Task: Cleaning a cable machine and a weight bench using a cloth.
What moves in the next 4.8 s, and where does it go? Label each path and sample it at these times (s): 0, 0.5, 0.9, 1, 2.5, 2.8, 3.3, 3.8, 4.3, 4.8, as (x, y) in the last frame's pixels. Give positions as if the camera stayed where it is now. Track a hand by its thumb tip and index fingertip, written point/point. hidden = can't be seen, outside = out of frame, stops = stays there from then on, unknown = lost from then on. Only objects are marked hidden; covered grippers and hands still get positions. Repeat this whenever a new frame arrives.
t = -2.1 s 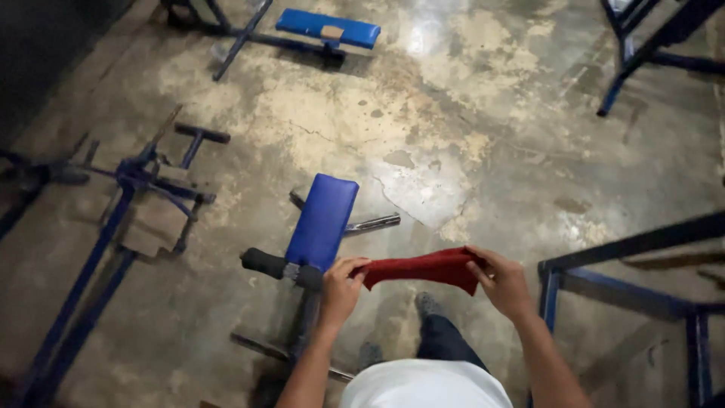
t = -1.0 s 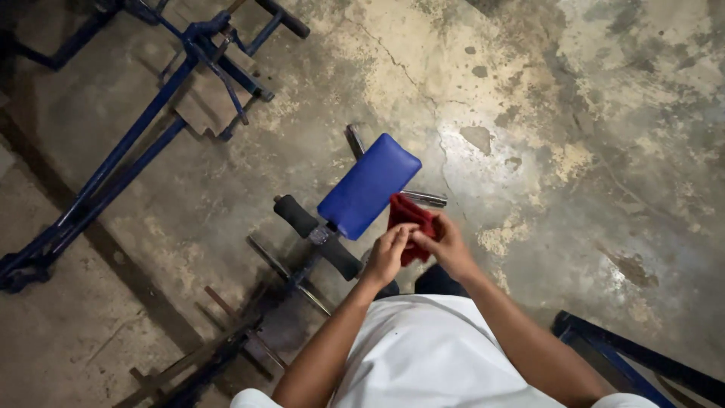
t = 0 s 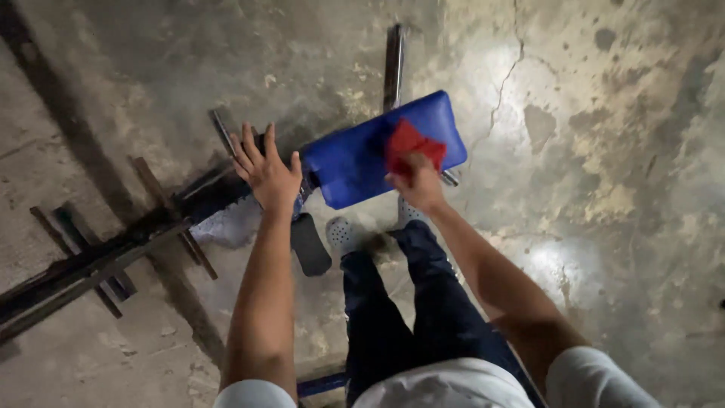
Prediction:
red cloth: (413, 150) (427, 124) (338, 169) (382, 135) (457, 129) (360, 142) (343, 134) (425, 94) (336, 146) (434, 97)
left hand: (295, 154)/(272, 128) (286, 149)/(278, 133) (282, 144)/(276, 131) (281, 144)/(275, 130) (285, 146)/(281, 131) (282, 146)/(281, 137) (287, 147)/(284, 138) (284, 147)/(281, 140) (285, 147)/(284, 140) (288, 144)/(288, 137)
right hand: (396, 173)/(408, 153) (399, 139)/(412, 109) (340, 181)/(324, 156) (371, 159)/(366, 133) (446, 122)/(465, 111) (350, 167)/(341, 137) (326, 147)/(330, 135) (405, 98)/(415, 96) (341, 167)/(327, 143) (412, 110)/(426, 90)

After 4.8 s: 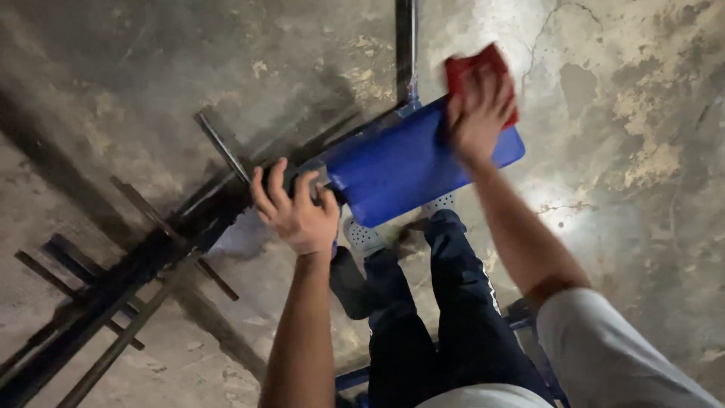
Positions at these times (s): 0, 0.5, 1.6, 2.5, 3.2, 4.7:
red cloth: (479, 86) (487, 75) (527, 122) (505, 57) (516, 70) (445, 183)
left hand: (313, 183)/(311, 175) (309, 181)/(308, 177) (467, 94)/(457, 75) (474, 92)/(466, 73) (482, 93)/(473, 74) (481, 81)/(472, 63)
right hand: (451, 104)/(468, 78) (472, 87)/(499, 56) (509, 142)/(545, 112) (498, 50)/(501, 56) (514, 73)/(511, 87) (445, 185)/(432, 172)

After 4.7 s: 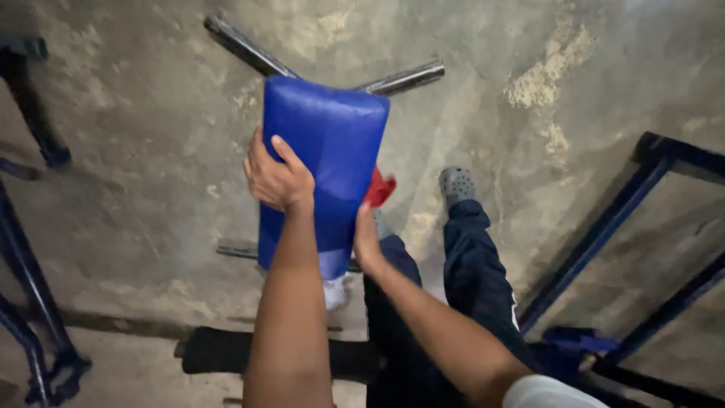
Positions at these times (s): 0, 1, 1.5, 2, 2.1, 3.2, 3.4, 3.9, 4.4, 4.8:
red cloth: (379, 188) hidden hidden (382, 157) (392, 151) (334, 220) (322, 234) (386, 173) (359, 294) (293, 313)
left hand: (278, 134)/(261, 124) (361, 197)/(369, 174) (355, 194)/(363, 172) (350, 195)/(359, 177) (347, 191)/(354, 175) (258, 212)/(252, 190) (255, 213)/(251, 192) (269, 204)/(257, 190) (229, 316)/(193, 308) (216, 337)/(216, 334)
right hand: (373, 198)/(365, 185) (370, 183)/(372, 181) (336, 139)/(336, 129) (379, 156)/(389, 149) (392, 153)/(410, 130) unknown

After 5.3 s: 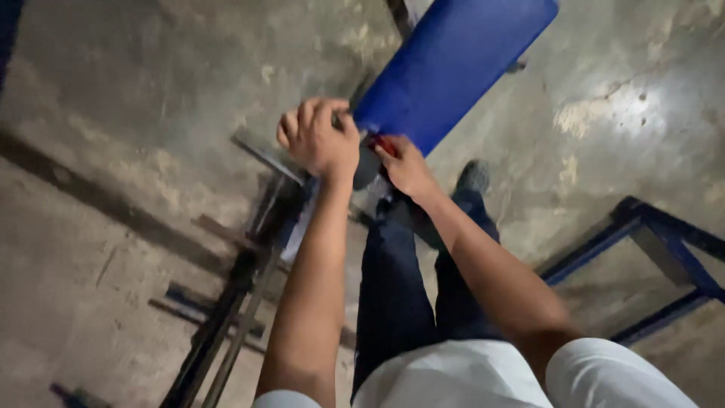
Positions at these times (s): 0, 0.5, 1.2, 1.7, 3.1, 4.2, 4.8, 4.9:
red cloth: (386, 146) (378, 145) (393, 146) (390, 152) (390, 165) (589, 159) (587, 145) (592, 121)
black foam roller: (417, 223) (417, 223) (417, 223) (417, 223) hidden (512, 164) (526, 18) (528, 15)
left hand: (338, 109)/(342, 110) (335, 107)/(340, 107) (330, 105)/(336, 105) (330, 108)/(336, 110) (337, 140)/(316, 124) (535, 167)/(483, 156) (546, 30)/outside (550, 34)/outside
right hand: (383, 153)/(380, 150) (382, 150)/(384, 134) (397, 152)/(394, 135) (383, 151)/(385, 142) (383, 197)/(376, 186) (566, 177)/(575, 162) (566, 165)/(578, 147) (568, 142)/(591, 114)

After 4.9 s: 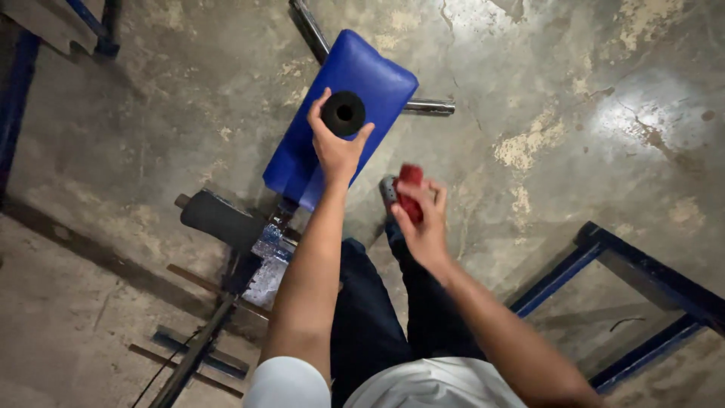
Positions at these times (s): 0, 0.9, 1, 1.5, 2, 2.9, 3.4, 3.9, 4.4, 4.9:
red cloth: (409, 193) (300, 225) (291, 238) (283, 277) (212, 244) (235, 224) (332, 205) (369, 194) (333, 257) (252, 368)
black foam roller: (343, 113) (323, 117) stops
black foam roller: (222, 220) (222, 220) (222, 220) (222, 220) (193, 204) (200, 181) (296, 170) (308, 162) stops
left hand: (370, 123)/(324, 96) (290, 247)/(270, 217) (276, 258)/(262, 240) (237, 269)/(227, 261) (228, 210)/(228, 202) (207, 203)/(152, 173) (314, 186)/(277, 152) (319, 175)/(287, 142) (315, 255)/(306, 222) (242, 396)/(217, 375)
right hand: (395, 210)/(403, 188) (335, 210)/(323, 201) (324, 216)/(308, 213) (284, 243)/(282, 244) (186, 234)/(196, 213) (217, 198)/(209, 170) (326, 195)/(344, 163) (364, 194)/(383, 170) (359, 243)/(355, 235) (282, 346)/(295, 343)

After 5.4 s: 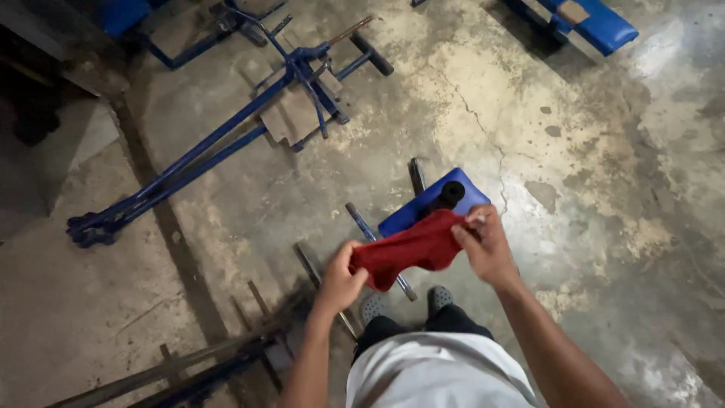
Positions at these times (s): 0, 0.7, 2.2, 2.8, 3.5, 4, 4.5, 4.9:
red cloth: (408, 248) (397, 230) (448, 252) (460, 239) (441, 239) (413, 258) (400, 240) (390, 261)
left hand: (361, 268)/(362, 251) (326, 227)/(331, 224) (445, 238)/(442, 230) (470, 237)/(459, 241) (426, 254)/(427, 231) (373, 276)/(366, 260) (385, 228)/(376, 232) (364, 202)/(357, 205)
right hand: (457, 229)/(469, 222) (466, 206)/(462, 192) (447, 237)/(447, 221) (482, 232)/(476, 227) (457, 222)/(432, 216) (430, 249)/(409, 246) (401, 245)/(409, 232) (391, 273)/(401, 251)

